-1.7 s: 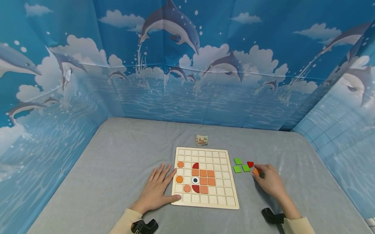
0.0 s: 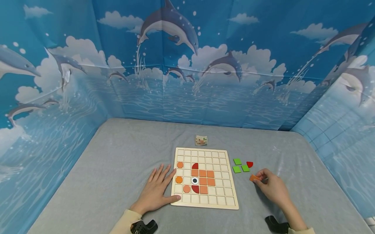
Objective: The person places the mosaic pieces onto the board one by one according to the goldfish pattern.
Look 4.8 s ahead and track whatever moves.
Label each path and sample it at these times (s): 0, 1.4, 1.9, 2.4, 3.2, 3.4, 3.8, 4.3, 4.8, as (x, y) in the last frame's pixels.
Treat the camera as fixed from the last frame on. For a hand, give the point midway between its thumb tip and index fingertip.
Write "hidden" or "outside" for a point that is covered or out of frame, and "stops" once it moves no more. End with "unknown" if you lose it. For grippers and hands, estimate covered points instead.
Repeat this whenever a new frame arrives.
orange square tile: (254, 178) (227, 187) (215, 189) (213, 190) stops
right hand: (262, 180) (234, 189) (222, 190) (221, 191) stops

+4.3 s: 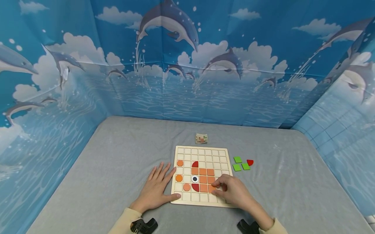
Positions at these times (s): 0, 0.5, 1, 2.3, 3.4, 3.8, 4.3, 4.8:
red quarter-circle tile: (250, 162) (250, 162) (250, 162) (252, 164) (253, 161) (237, 168) (222, 183) (220, 189)
right hand: (218, 190) (218, 190) (222, 188) (257, 164) (256, 162) (241, 169) (229, 183) (227, 189)

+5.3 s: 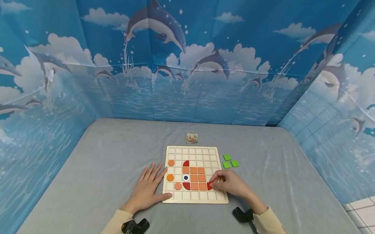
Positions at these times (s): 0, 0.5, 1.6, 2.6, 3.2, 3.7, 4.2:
right hand: (216, 185) (216, 186) (216, 186) (230, 167) (232, 168) stops

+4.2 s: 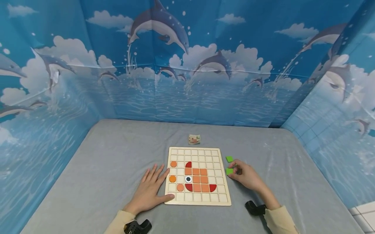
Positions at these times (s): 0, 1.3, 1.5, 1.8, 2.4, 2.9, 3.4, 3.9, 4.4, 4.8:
green square tile: (230, 171) (210, 158) stops
right hand: (235, 171) (216, 158) (216, 158) (216, 158) (214, 158) (214, 158) (230, 151) (234, 159) stops

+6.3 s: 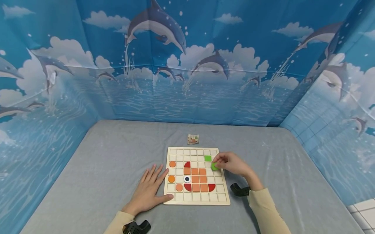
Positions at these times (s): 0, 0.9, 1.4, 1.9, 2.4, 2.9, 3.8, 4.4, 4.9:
right hand: (220, 165) (215, 164) (215, 163) (215, 164) (215, 164) (214, 164) (234, 157) (240, 165) (242, 166)

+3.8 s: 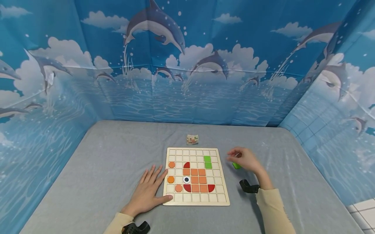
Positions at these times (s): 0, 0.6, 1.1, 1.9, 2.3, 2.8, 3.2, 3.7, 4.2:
green square tile: (237, 166) (236, 164) (237, 164) (236, 165) (232, 164) (220, 164) (216, 165) (216, 165) hidden
right hand: (233, 157) (240, 165) (241, 167) (241, 167) (239, 165) (227, 164) (224, 164) (223, 164) unknown

